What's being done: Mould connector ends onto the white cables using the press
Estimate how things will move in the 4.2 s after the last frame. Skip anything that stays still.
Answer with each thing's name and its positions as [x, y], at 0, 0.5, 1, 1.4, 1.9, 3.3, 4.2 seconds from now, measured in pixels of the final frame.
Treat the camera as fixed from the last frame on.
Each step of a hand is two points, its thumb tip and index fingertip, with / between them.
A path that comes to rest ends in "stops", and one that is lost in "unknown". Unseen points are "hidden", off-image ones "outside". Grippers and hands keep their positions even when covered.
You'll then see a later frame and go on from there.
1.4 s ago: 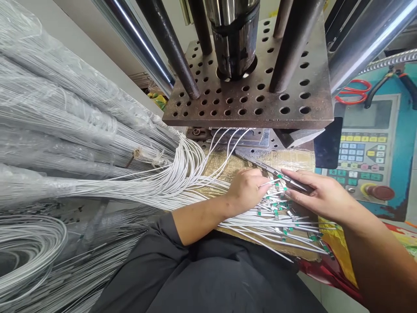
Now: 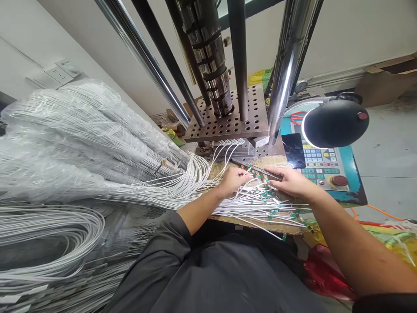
left hand: [251, 177]/[248, 180] [250, 176]/[249, 179] [249, 175]/[248, 179] [248, 175]/[247, 180] [249, 173]/[247, 179] [242, 172]/[240, 179] [242, 171]/[239, 176]

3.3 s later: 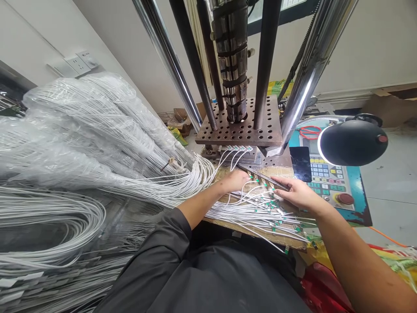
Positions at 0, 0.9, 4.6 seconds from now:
long dark metal connector holder bar: [264, 177] [263, 179] [235, 180]
small bunch of white cables with connector ends: [229, 160] [229, 160] [218, 166]
left hand: [248, 179]/[245, 185] [248, 178]/[244, 183] [228, 168]/[226, 172]

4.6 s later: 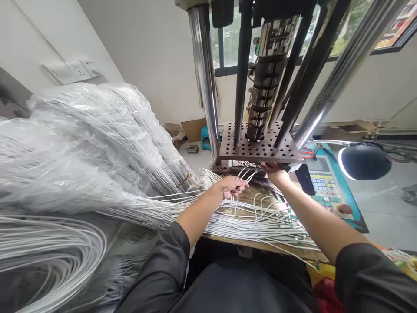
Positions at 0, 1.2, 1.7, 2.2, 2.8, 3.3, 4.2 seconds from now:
small bunch of white cables with connector ends: [240, 181] [229, 214] [238, 224] [237, 205] [239, 217] stops
single white cable with green connector: hidden hidden hidden [255, 222] [250, 223] stops
left hand: [251, 183]/[248, 187] [233, 220]/[230, 230] [246, 230]/[242, 242] [244, 207]/[243, 211] [250, 222]/[247, 227] [248, 223]/[244, 230] [251, 222]/[247, 231]

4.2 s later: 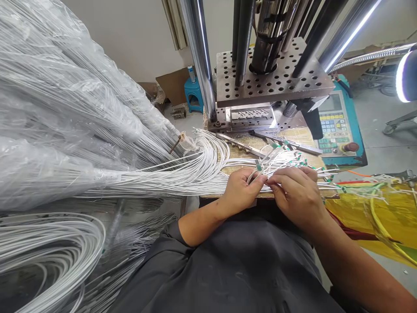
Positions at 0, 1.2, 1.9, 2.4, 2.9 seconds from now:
small bunch of white cables with connector ends: [255, 174] [243, 171] [241, 177] [238, 174] [183, 111]
single white cable with green connector: [266, 179] [257, 178] [264, 175] [275, 173] [281, 172]
left hand: [268, 176]/[261, 186] [255, 175]/[253, 183] [254, 181]/[254, 188] [253, 180]/[253, 188] [190, 103]/[187, 112]
right hand: [272, 180]/[270, 182] [259, 181]/[260, 178] [267, 182]/[271, 179] [274, 180]/[279, 178] [277, 180]/[281, 178]

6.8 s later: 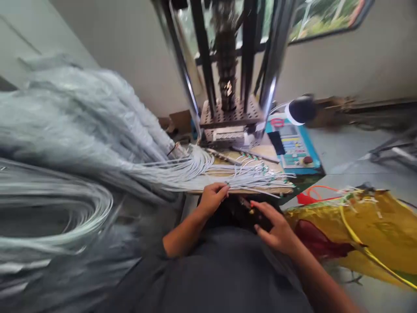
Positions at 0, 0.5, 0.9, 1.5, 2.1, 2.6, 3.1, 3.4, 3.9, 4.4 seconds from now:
single white cable with green connector: [227, 185] [225, 193] [226, 193] [225, 195] stops
black-handled cutting pliers: [254, 214] [241, 202] [241, 201] [240, 203] stops
left hand: [229, 190]/[228, 197] [226, 195]/[228, 200] [226, 195]/[228, 200] [226, 197]/[228, 201] [225, 197]/[228, 201] [224, 194]/[227, 200] [225, 195]/[227, 199] stops
right hand: [257, 231]/[250, 207] [246, 211]/[240, 190] [249, 211]/[241, 191] [249, 211]/[240, 195] [249, 210]/[240, 195] [247, 211]/[240, 193] [249, 210]/[240, 193] [250, 210]/[241, 192] [247, 211]/[239, 193] [244, 211]/[238, 194]

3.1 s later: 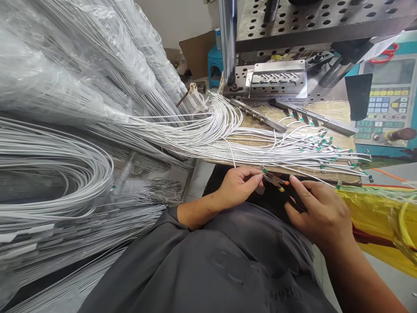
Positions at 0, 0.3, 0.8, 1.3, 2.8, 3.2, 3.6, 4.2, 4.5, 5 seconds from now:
single white cable with green connector: [262, 172] [262, 172] [261, 171] [259, 172] [259, 175] [263, 180] [255, 173] stops
black-handled cutting pliers: [281, 185] [282, 185] [280, 184] [277, 186] [279, 188] [295, 193] [278, 189] [272, 189] [272, 194] [269, 193]
left hand: [264, 176]/[265, 180] [264, 175]/[265, 177] [263, 176]/[264, 176] [259, 176]/[263, 177] [259, 180]/[262, 183] [263, 184]/[265, 187] [257, 177]/[258, 175] [257, 178]/[256, 176] [257, 178]/[257, 177] [254, 177]/[253, 177]
right hand: [291, 197]/[291, 176] [293, 196]/[292, 175] [288, 196]/[287, 175] [284, 196]/[284, 176] [290, 198]/[289, 180] [291, 198]/[295, 180] [277, 201]/[280, 178] [273, 200]/[274, 178] [269, 203]/[265, 184] [265, 203]/[263, 183]

